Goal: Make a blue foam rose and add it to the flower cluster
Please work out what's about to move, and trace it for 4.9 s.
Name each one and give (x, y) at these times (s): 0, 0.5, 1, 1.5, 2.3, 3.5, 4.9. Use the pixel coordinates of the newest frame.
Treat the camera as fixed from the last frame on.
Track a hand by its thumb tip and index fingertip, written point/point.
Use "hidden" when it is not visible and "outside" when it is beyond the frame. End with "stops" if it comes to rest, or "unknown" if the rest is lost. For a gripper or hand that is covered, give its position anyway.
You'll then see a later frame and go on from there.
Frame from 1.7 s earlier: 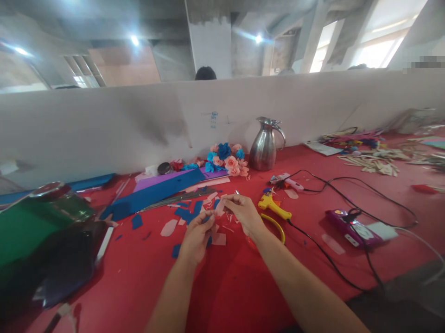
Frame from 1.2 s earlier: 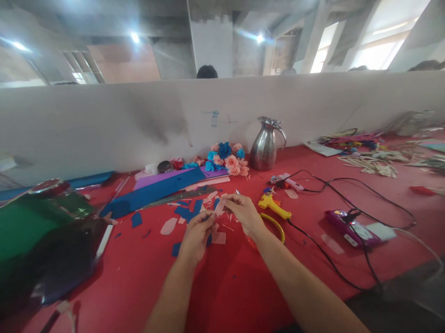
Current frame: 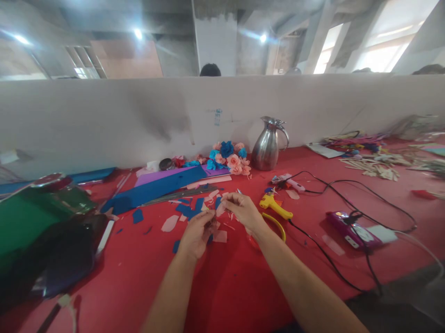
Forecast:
pink foam petal: (220, 209) (221, 210) (222, 209) (222, 209) (222, 208) (228, 202) (228, 202)
left hand: (218, 212)/(216, 217) (221, 212)/(219, 217) (221, 213)/(220, 217) (222, 213)/(221, 217) (221, 213)/(221, 215) (227, 209)/(225, 209) (226, 209)/(225, 210)
right hand: (223, 202)/(222, 203) (222, 201)/(222, 202) (221, 206)/(221, 201) (223, 208)/(222, 200) (222, 209)/(222, 200) (227, 205)/(226, 194) (226, 204)/(226, 193)

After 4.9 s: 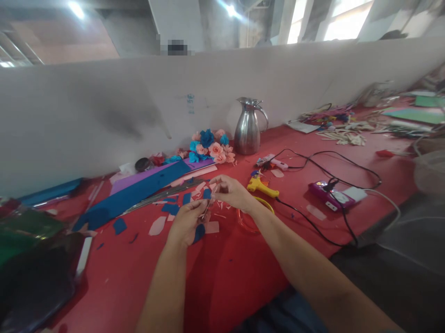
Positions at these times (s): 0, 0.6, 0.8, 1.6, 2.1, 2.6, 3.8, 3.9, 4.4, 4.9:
thin flower stem stick: (207, 206) (208, 204) (208, 204) (209, 204) (209, 202) (209, 202) (201, 198) (201, 200) (198, 198) (197, 198)
left hand: (212, 201)/(212, 203) (214, 204)/(213, 204) (215, 205)/(212, 204) (215, 204)/(212, 207) (212, 203)/(209, 203) (215, 204)/(210, 205) (209, 201)/(201, 202) (208, 200)/(201, 202) (209, 202)/(204, 193) (203, 200)/(198, 201)
right hand: (211, 197)/(210, 185) (212, 199)/(210, 186) (212, 199)/(210, 186) (215, 199)/(210, 184) (213, 196)/(209, 183) (211, 197)/(210, 185) (207, 210)/(203, 199) (204, 213)/(204, 207) (201, 212)/(203, 212) (201, 211)/(202, 213)

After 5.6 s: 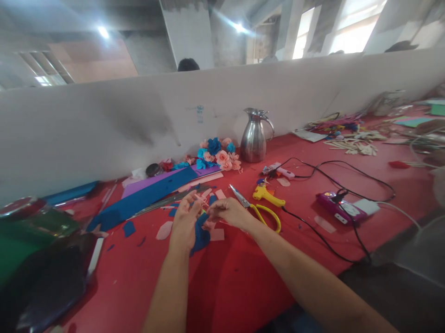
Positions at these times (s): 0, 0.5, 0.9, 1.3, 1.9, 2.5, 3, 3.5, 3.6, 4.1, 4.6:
left hand: (203, 200)/(198, 194) (205, 201)/(201, 198) (208, 206)/(203, 208) (207, 205)/(200, 210) (209, 205)/(204, 210) (203, 200)/(199, 203) (194, 199)/(193, 206) (205, 202)/(205, 199) (207, 203)/(208, 203) (207, 204)/(204, 206) (210, 206)/(206, 207)
right hand: (208, 214)/(207, 215) (205, 214)/(206, 218) (204, 215)/(205, 220) (204, 214)/(204, 219) (205, 213)/(206, 219) (205, 211)/(206, 217) (208, 208)/(207, 215) (208, 204)/(212, 209) (204, 212)/(209, 216) (207, 216)/(206, 221) (208, 214)/(208, 220)

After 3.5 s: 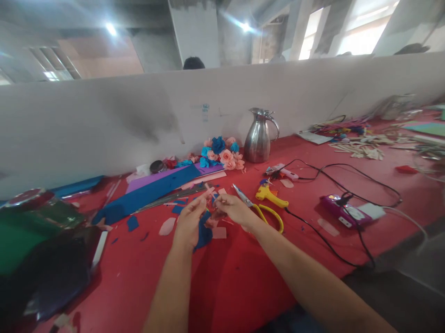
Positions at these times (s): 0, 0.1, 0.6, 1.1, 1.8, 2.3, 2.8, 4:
thin flower stem stick: (211, 193) (207, 199) (207, 202) (208, 202) (208, 201) (213, 207) (215, 206) (214, 203)
left hand: (209, 200)/(209, 196) (211, 201)/(212, 201) (211, 201)/(208, 204) (213, 204)/(209, 205) (212, 203)/(207, 208) (222, 212)/(218, 213) (223, 212)/(219, 212) (220, 207)/(215, 209)
right hand: (212, 202)/(216, 207) (208, 209)/(212, 214) (210, 213)/(209, 219) (211, 212)/(210, 217) (211, 207)/(209, 205) (213, 203)/(213, 205) (216, 200)/(218, 202) (222, 192)/(219, 195)

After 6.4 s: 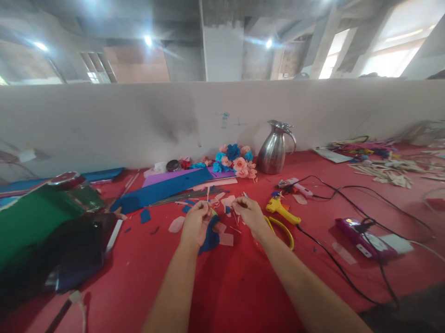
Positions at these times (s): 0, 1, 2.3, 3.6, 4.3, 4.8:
yellow hot glue gun: (282, 211) (282, 211) (281, 248) (276, 248) (273, 254) (280, 253)
thin flower stem stick: (208, 196) (209, 197) (236, 220) stops
pink foam petal: (232, 205) (226, 207) (243, 245) stops
left hand: (211, 202)/(210, 208) (220, 203)/(218, 208) (238, 242)/(241, 242) (241, 245)/(241, 244) (238, 244)/(241, 245) (238, 243)/(241, 244)
right hand: (233, 203)/(233, 208) (227, 207)/(228, 209) (285, 268)/(290, 270) (277, 263)/(290, 274) (275, 272)/(282, 276) (283, 268)/(290, 274)

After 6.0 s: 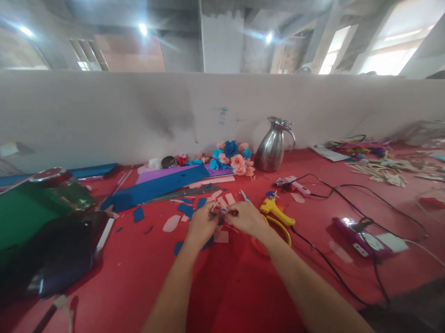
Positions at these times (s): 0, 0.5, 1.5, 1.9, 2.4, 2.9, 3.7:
thin flower stem stick: (215, 209) (219, 201) (224, 201) (224, 202) (224, 202) (223, 206) (222, 206)
pink foam petal: (222, 213) (231, 198) (229, 199) (230, 200) (230, 200) (229, 202) (228, 203)
left hand: (224, 215)/(224, 210) (225, 202)/(223, 208) (230, 207)/(225, 206) stops
right hand: (227, 215)/(225, 219) (233, 197)/(231, 203) (231, 198)/(228, 203) (231, 198)/(229, 206) (230, 199)/(230, 208) (228, 200)/(228, 204) (229, 199)/(230, 202)

